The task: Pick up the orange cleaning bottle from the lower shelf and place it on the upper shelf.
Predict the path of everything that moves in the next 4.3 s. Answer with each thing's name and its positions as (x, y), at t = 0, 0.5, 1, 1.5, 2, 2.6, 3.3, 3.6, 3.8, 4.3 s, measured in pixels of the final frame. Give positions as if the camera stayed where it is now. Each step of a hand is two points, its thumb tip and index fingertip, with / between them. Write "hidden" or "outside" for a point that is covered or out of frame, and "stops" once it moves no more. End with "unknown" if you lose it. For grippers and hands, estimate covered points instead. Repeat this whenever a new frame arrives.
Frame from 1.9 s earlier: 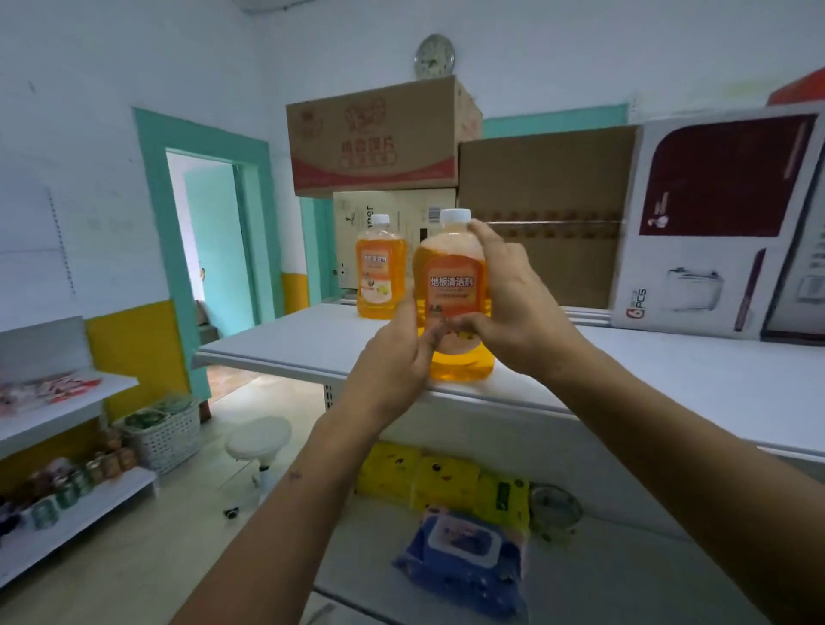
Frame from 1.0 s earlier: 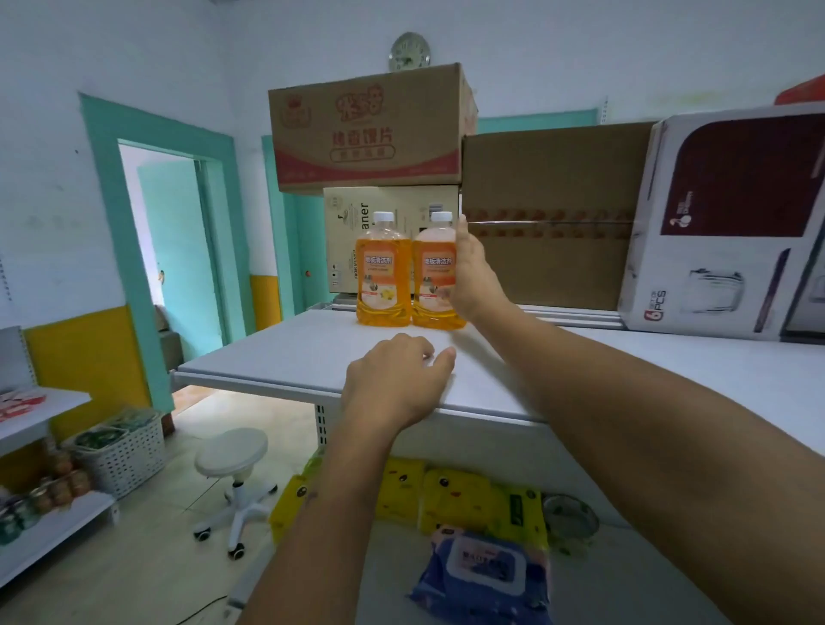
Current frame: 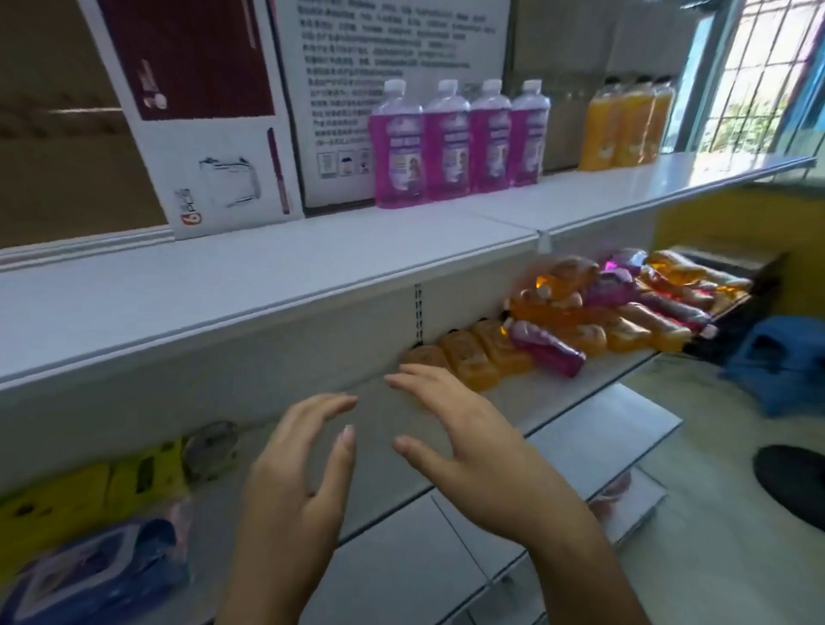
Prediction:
clear orange bottle with white cap: (673, 267) (673, 267) (673, 267) (673, 267) (673, 267) (678, 266) (722, 247) (713, 264) (708, 271) (734, 310)
left hand: (352, 429)/(364, 404) (671, 382)/(678, 366) (718, 342)/(716, 326) (680, 280)/(688, 272) (678, 268)/(661, 260) (705, 279)/(661, 260) (745, 256)/(703, 249) (728, 275)/(703, 267) (713, 287)/(681, 276) (752, 329)/(696, 317)
right hand: (391, 431)/(380, 367) (720, 395)/(713, 350) (767, 358)/(761, 328) (720, 302)/(717, 283) (716, 264)/(710, 252) (663, 251)/(659, 261) (714, 244)/(699, 232) (693, 260)/(692, 235) (691, 259)/(688, 236) (708, 298)/(699, 264)

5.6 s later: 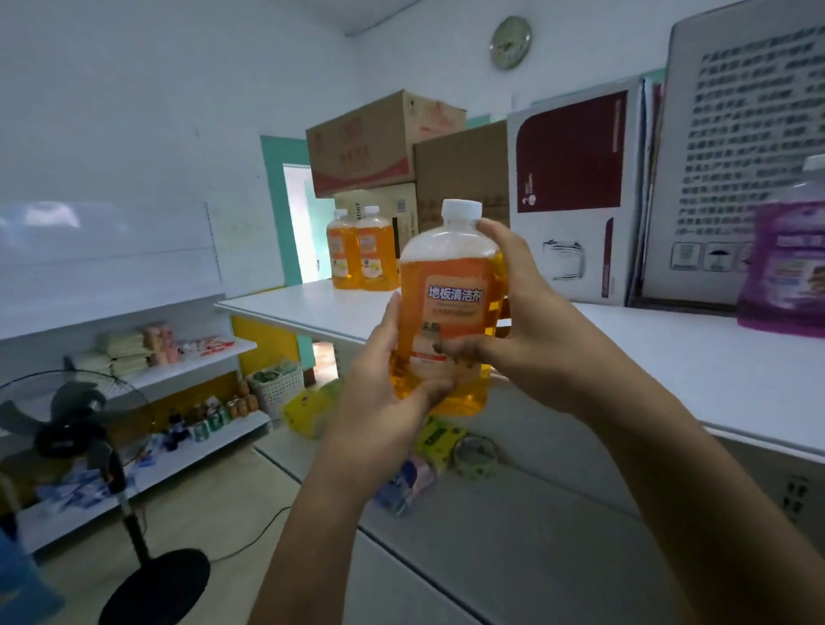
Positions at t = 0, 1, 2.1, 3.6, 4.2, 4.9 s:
clear orange bottle with white cap: (450, 312) (410, 253) stops
left hand: (459, 367)/(422, 292) (383, 305)/(376, 305) (398, 318)/(405, 295) unknown
right hand: (439, 341)/(471, 216) (406, 266)/(422, 211) (455, 321)/(463, 279) unknown

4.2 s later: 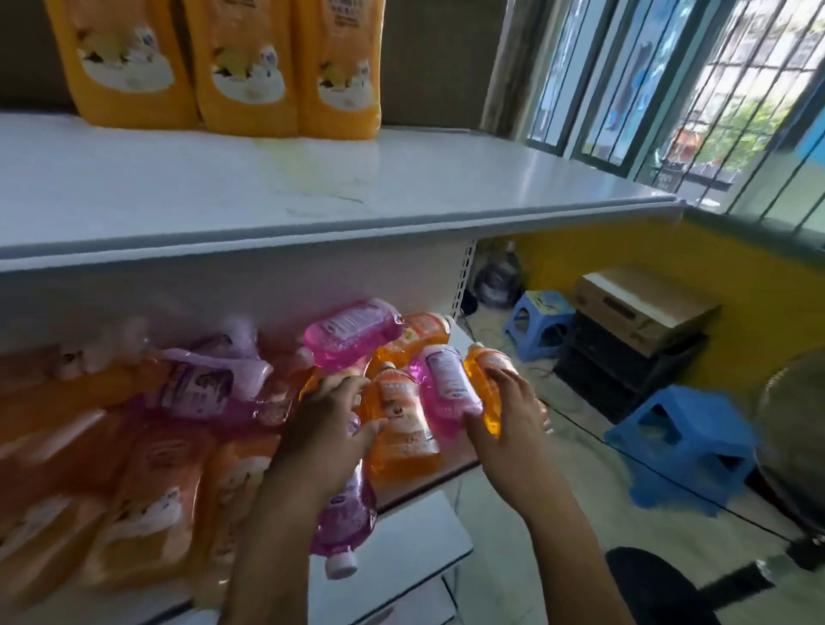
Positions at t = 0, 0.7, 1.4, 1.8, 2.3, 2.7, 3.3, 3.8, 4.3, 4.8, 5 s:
clear orange bottle with white cap: (498, 383) (504, 392) (540, 412) (442, 373) (12, 590) hidden hidden hidden hidden hidden hidden
left hand: (384, 417)/(373, 372) (549, 424)/(501, 374) (559, 471)/(536, 395) (481, 431)/(412, 362) outside unknown
right hand: (464, 410)/(484, 362) (474, 359)/(481, 345) (536, 388)/(550, 359) (423, 343)/(434, 288) outside/(2, 433) unknown

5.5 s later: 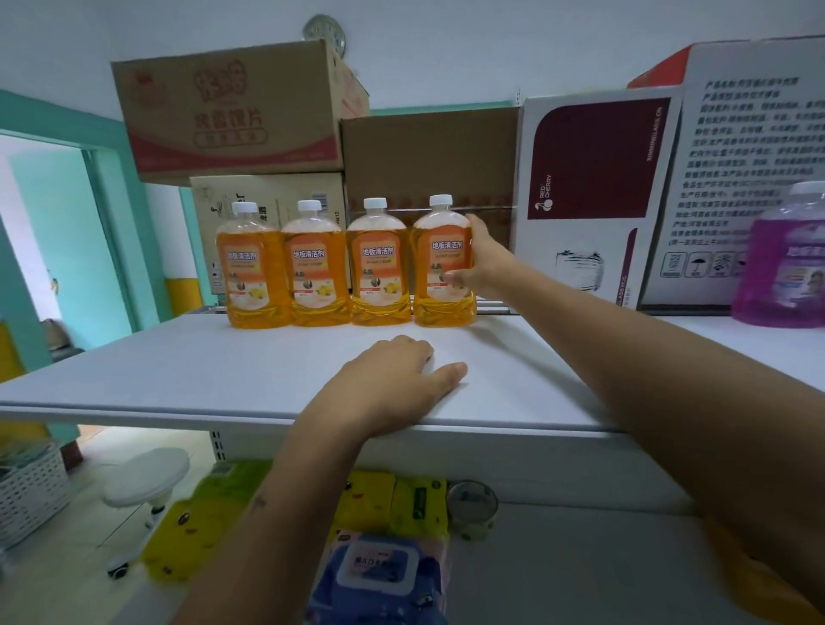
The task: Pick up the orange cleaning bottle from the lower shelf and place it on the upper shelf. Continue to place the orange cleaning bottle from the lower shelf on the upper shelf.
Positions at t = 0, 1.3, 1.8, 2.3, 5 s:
left hand: (463, 359)/(432, 376) outside outside outside unknown
right hand: (442, 277)/(465, 215) outside outside outside unknown

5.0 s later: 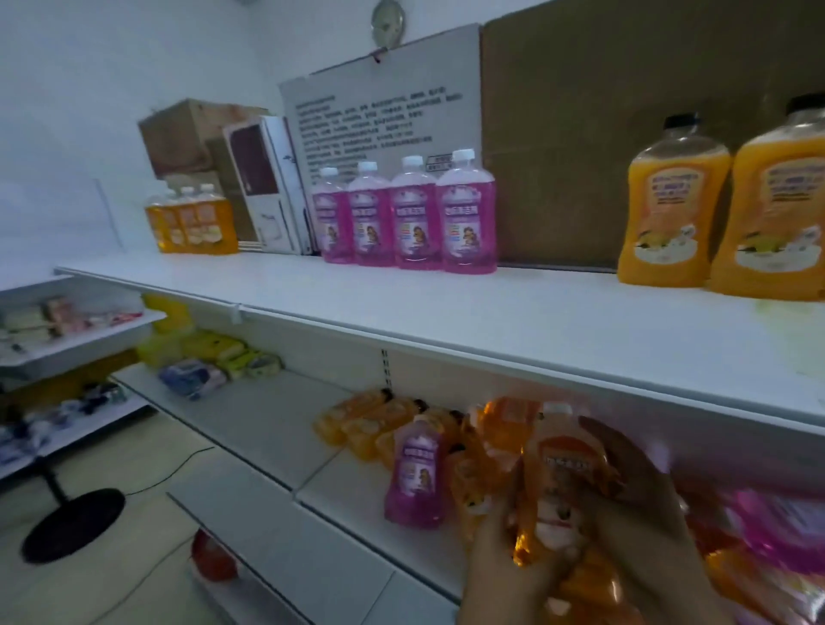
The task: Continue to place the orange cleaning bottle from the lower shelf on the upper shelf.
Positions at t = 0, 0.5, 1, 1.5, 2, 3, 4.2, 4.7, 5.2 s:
clear orange bottle with white cap: hidden hidden hidden (96, 269) (138, 238) (253, 222) (255, 232) stops

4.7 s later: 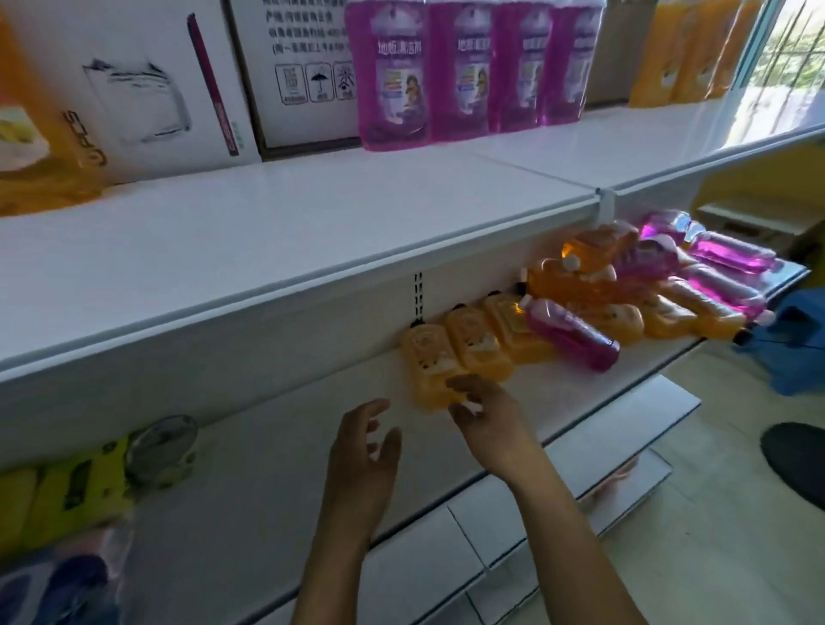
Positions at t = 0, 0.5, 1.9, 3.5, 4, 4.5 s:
opaque orange bottle with black cap: (432, 363) (436, 368) (539, 441) outside outside outside
left hand: (392, 426)/(393, 399) (451, 389)/(400, 364) (542, 514)/(492, 408) outside unknown
right hand: (451, 403)/(445, 382) (399, 343)/(432, 316) (541, 435)/(601, 342) outside outside outside

